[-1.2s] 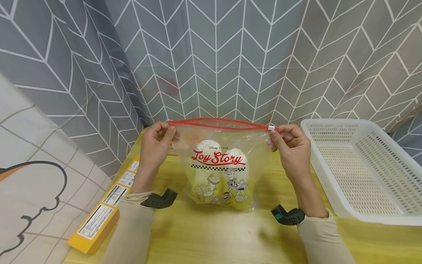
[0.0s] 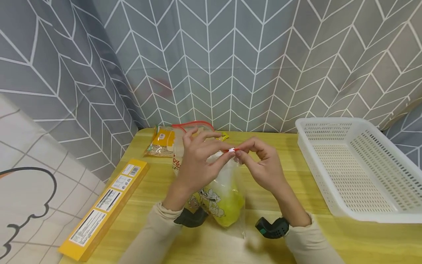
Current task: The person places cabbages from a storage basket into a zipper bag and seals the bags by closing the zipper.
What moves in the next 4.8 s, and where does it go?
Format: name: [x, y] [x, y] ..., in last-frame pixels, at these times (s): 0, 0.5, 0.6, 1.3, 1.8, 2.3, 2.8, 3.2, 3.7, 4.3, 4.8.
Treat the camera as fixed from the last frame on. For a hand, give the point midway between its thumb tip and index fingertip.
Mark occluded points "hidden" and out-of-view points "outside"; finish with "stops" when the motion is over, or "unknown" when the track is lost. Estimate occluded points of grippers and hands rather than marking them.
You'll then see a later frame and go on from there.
clear Toy Story zipper bag with cabbages: [214, 183] [215, 186] [215, 186] [216, 180] [215, 181] [214, 180] [214, 181] [218, 179] [223, 174] [230, 173] [231, 169]
left hand: [232, 153] [234, 154] [232, 152] [216, 143] [217, 142] [217, 145] [210, 143] [204, 140] [198, 136] [189, 134] [185, 134]
right hand: [235, 153] [241, 153] [245, 151] [259, 139] [256, 141] [250, 142] [260, 137] [265, 135] [274, 131] [282, 130] [281, 129]

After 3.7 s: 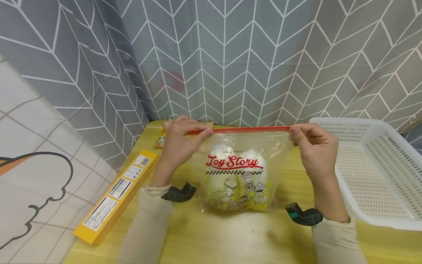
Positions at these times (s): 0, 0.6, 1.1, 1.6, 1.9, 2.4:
clear Toy Story zipper bag with cabbages: [235, 171] [242, 170] [243, 166] [240, 176] [236, 196] [235, 205]
left hand: [211, 131] [202, 129] [199, 129] [206, 147] [203, 159] [202, 159]
right hand: [290, 130] [298, 129] [297, 127] [271, 147] [267, 164] [267, 163]

